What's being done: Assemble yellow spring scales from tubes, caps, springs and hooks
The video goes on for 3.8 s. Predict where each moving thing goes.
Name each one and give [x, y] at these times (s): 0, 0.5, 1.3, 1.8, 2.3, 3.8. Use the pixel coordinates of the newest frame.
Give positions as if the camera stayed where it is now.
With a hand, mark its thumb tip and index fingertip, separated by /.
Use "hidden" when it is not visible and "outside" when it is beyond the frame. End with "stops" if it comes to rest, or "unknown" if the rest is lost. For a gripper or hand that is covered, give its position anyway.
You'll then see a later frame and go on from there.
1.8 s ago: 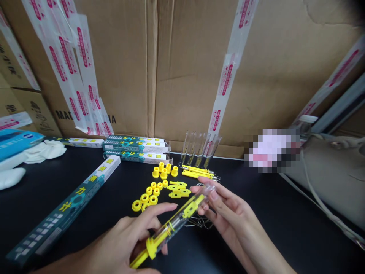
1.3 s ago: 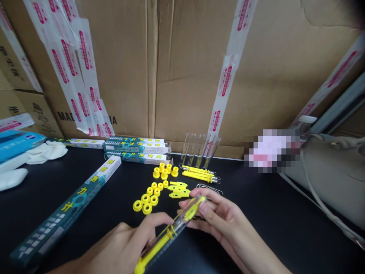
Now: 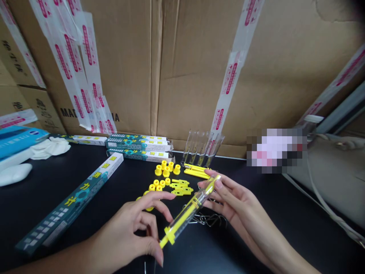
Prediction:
clear spring scale tube with yellow rod: [190, 209] [188, 226] [185, 221] [178, 227] [174, 227] [166, 218]
yellow flanged end cap: [177, 169] [177, 169] [177, 169] [177, 169] [177, 169] [209, 193]
left hand: [164, 261]/[173, 199] outside/[177, 216] [175, 260]/[180, 215] unknown
right hand: [213, 177]/[203, 170] [206, 188]/[198, 177] [204, 191]/[197, 182] [192, 209]/[187, 201] [189, 212]/[188, 204] [204, 196]/[206, 191]

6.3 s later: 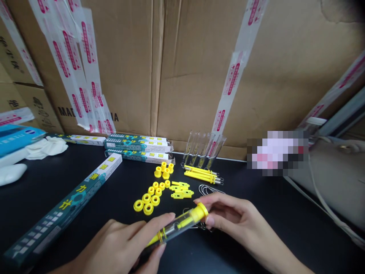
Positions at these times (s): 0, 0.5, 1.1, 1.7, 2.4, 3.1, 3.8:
left hand: [156, 238]/[173, 221] [158, 235]/[175, 218] [160, 237]/[174, 217] [157, 232]/[173, 215] [159, 231]/[172, 213] [155, 236]/[175, 221] [161, 239]/[173, 220]
right hand: [201, 216]/[197, 206] [200, 218]/[193, 202] [201, 212]/[197, 197] [201, 206]/[195, 204] [204, 214]/[195, 197] [203, 210]/[198, 202] [199, 220]/[193, 203]

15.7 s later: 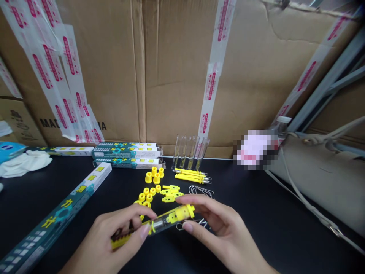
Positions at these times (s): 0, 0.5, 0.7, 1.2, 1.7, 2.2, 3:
clear spring scale tube with yellow rod: [152, 227] [152, 226] [150, 226] [149, 229] [149, 237] [149, 230] [151, 232]
yellow flanged end cap: [185, 212] [185, 213] [184, 212] [182, 211] [181, 223] [184, 212] [187, 216]
left hand: [149, 223]/[156, 222] [152, 224]/[157, 221] [149, 225]/[154, 224] [148, 226]/[148, 236] [150, 237]/[151, 244] [146, 226]/[148, 228] [149, 232]/[153, 231]
right hand: [184, 224]/[180, 203] [183, 224]/[182, 205] [186, 220]/[181, 205] [187, 218]/[186, 201] [183, 231]/[183, 217] [189, 220]/[188, 186] [173, 192]/[157, 192]

